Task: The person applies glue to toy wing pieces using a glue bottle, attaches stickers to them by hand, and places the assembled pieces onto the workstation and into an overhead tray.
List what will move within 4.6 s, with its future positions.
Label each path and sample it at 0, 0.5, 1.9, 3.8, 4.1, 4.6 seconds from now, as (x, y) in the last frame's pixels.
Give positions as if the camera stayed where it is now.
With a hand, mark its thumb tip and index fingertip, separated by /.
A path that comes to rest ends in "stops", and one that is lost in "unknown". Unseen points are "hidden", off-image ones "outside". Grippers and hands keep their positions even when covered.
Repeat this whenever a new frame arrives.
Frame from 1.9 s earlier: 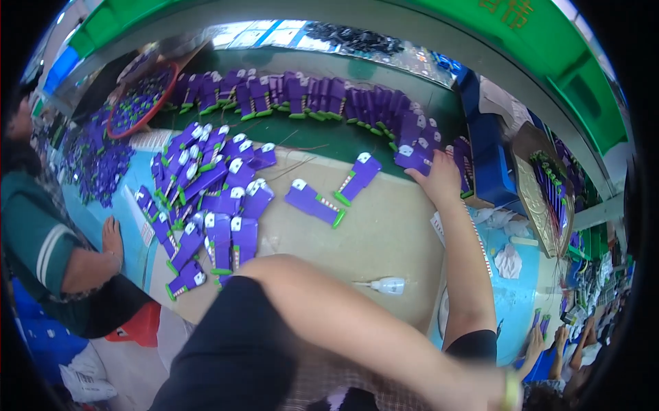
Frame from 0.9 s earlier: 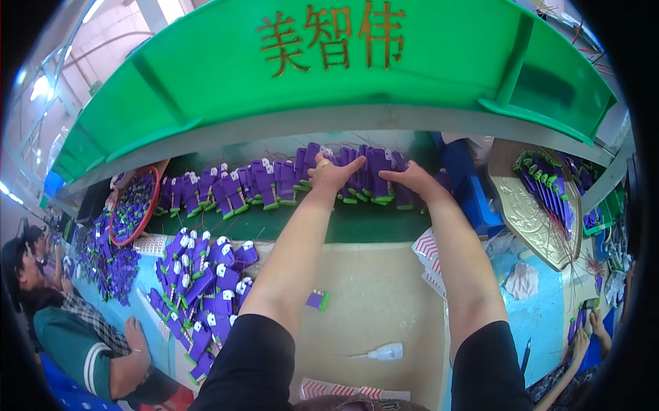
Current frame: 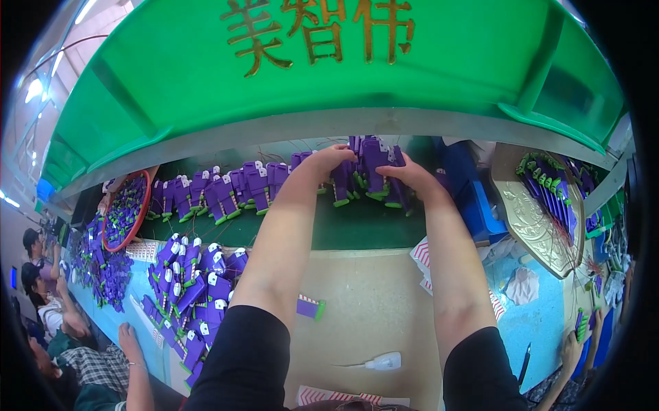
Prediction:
bunch of purple wing pieces: (369, 167) (353, 173) (89, 92) hidden hidden hidden
purple toy wing piece: (306, 306) (306, 306) hidden (325, 406) (323, 406) (339, 408)
white glue bottle: (384, 362) (384, 362) (384, 362) (384, 362) (384, 362) (449, 355)
left hand: (360, 151)/(351, 148) (352, 170)/(344, 151) (97, 93)/(100, 77) (316, 400)/(323, 396) outside/(311, 404) outside/(326, 400)
right hand: (375, 172)/(386, 154) (365, 185)/(374, 152) (79, 103)/(103, 77) (340, 410)/(343, 387) outside/(352, 410) (443, 364)/(448, 345)

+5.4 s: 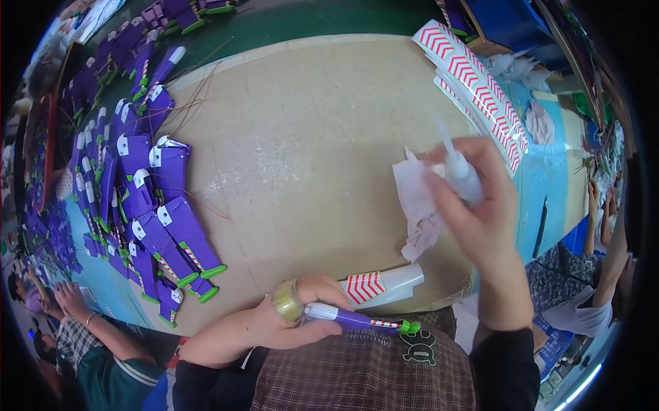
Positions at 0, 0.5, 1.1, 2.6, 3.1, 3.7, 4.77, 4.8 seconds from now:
purple toy wing piece: (355, 320) (372, 322) (446, 301) (378, 261) (388, 250) (382, 249) stops
white glue bottle: (462, 177) (442, 188) (483, 238) (472, 231) (484, 287) (477, 293) (477, 285) (476, 284)
crumpled white tissue: (419, 206) (431, 171) (526, 186) (509, 226) stops
sticker backing strip: (371, 288) (371, 288) (322, 172) (234, 231) stops
left hand: (344, 332)/(351, 311) (353, 324)/(361, 306) (352, 224)/(376, 205) (347, 249)/(341, 231) (354, 261)/(347, 239) stops
right hand: (421, 193)/(432, 161) (438, 197)/(437, 172) (480, 224)/(490, 203) (469, 237)/(464, 210) (451, 320)/(481, 274) (446, 328)/(477, 284) (449, 319)/(477, 274) (446, 318)/(474, 274)

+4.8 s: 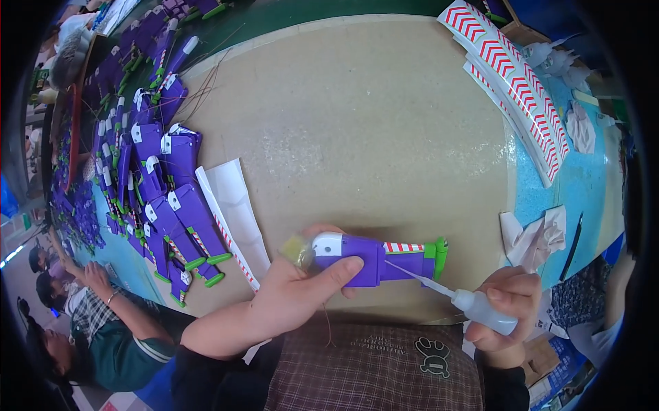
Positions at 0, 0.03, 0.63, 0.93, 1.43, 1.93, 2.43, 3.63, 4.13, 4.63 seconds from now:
purple toy wing piece: (375, 260) (374, 260) (377, 255) (374, 279) (119, 298) (280, 251) (369, 249) (388, 310) (358, 268) (326, 170)
white glue bottle: (485, 311) (483, 310) (475, 171) (471, 167) stops
sticker backing strip: (235, 219) (235, 219) (235, 219) (235, 219) (235, 219) (338, 291) (388, 281) (387, 298) stops
red and white chevron sticker: (385, 275) (385, 275) (385, 275) (385, 275) (385, 275) (385, 275) (385, 275) (401, 294) (404, 250) (300, 157)
left hand: (357, 268)/(349, 241) (356, 267)/(349, 242) (355, 238)/(360, 231) (362, 261)/(370, 254) (140, 304)/(135, 271) (272, 251)/(265, 228) (346, 252)/(335, 223) (403, 312)/(399, 282) (357, 260)/(363, 226) (337, 150)/(348, 146)
right hand: (450, 342)/(489, 296) (447, 340)/(486, 295) (473, 198)/(501, 166) (406, 302)/(421, 252) (290, 279)/(245, 249) (365, 283)/(365, 256) (420, 279)/(416, 267) (416, 286)/(420, 265) (395, 312)/(407, 293) (403, 241)/(394, 229)

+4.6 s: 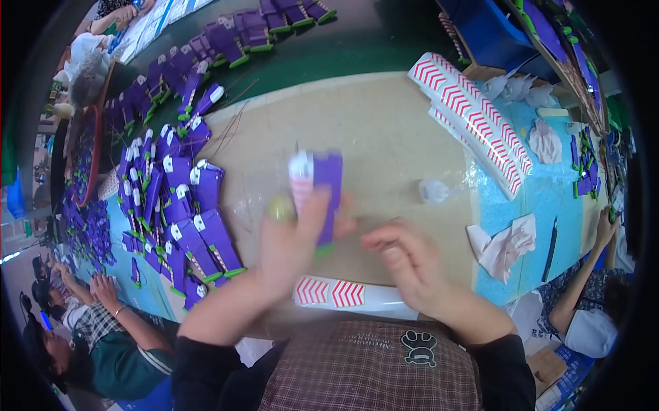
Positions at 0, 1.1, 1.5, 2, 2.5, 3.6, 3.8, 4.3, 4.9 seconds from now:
purple toy wing piece: (321, 198) (431, 34) stops
purple toy wing piece: hidden (351, 244) (321, 247) (332, 262) (350, 250) (363, 253) (359, 257) (357, 259) (342, 277)
white glue bottle: (433, 191) (433, 191) (433, 191) (433, 191) (447, 239) (454, 293) (450, 292) (396, 161) (396, 161)
stack of red chevron sticker sheets: (474, 118) (474, 118) (474, 118) (500, 139) stops
red and white chevron sticker: (302, 190) (420, 13) stops
left hand: (329, 184)/(337, 181) (344, 249)/(336, 219) (291, 229)/(295, 220) (303, 236)/(309, 232) (325, 250)/(328, 238) (344, 275)/(340, 262) (339, 276)/(340, 276) (338, 243)/(341, 244) (331, 269)/(324, 248)
right hand: (380, 248)/(373, 241) (364, 270)/(366, 232) (476, 162)/(488, 147) (483, 157)/(478, 129) (447, 247)/(446, 216) (425, 333)/(456, 287) (425, 332)/(452, 283) (429, 242)/(452, 209) (364, 296)/(372, 255)

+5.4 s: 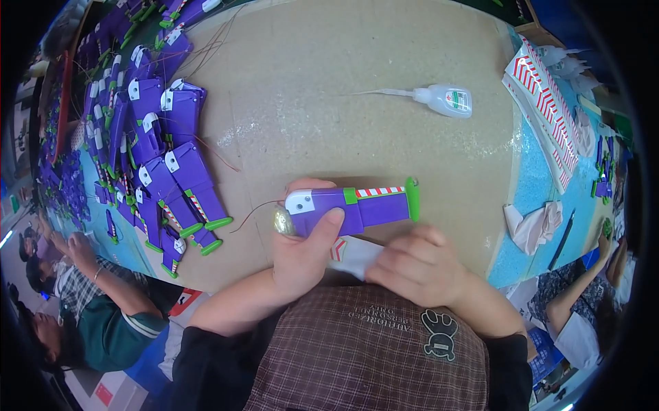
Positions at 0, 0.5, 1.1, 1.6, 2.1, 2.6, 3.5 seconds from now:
purple toy wing piece: (350, 209) (394, 293) (391, 279) (369, 242) outside outside outside
sticker backing strip: (357, 257) (411, 263) stops
red and white chevron sticker: (393, 263) (419, 268) (403, 241) (465, 52) outside outside outside
left hand: (336, 211)/(323, 186) (405, 300)/(410, 259) (385, 249)/(388, 226) (397, 283)/(379, 189) outside outside (386, 266)/(396, 212)
right hand: (391, 270)/(382, 263) (435, 253)/(440, 247) (449, 270)/(462, 221) (410, 224)/(407, 220) (439, 208)/(431, 199) (414, 213)/(409, 205) (385, 274)/(389, 231)

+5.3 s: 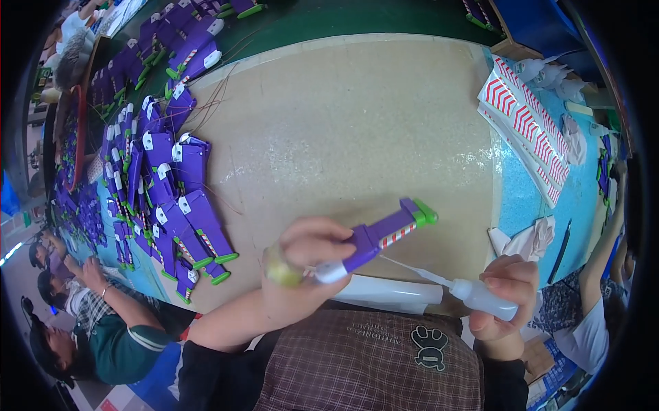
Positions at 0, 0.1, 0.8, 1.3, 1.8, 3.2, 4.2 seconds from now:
purple toy wing piece: (371, 241) (371, 246) (365, 250) (330, 272) (296, 245) (366, 315) (361, 56)
white glue bottle: (484, 299) (478, 295) (431, 160) stops
sticker backing strip: (386, 294) (386, 294) (386, 294) (386, 294) (354, 286) (421, 307) (421, 307)
red and white chevron sticker: (325, 289) (325, 289) (325, 289) (341, 282) (352, 277) (378, 280) (344, 28)
left hand: (349, 264)/(345, 245) (350, 269)/(353, 267) (343, 238)/(356, 232) (329, 271)/(321, 249) (280, 241)/(274, 222) (361, 291)/(367, 271) (366, 27)/(368, 49)
right hand: (452, 331)/(487, 280) (445, 328)/(481, 278) (422, 272)/(440, 233) (365, 298)/(369, 254) (377, 288)/(366, 269) (404, 321)/(413, 285) (360, 257)/(370, 206)

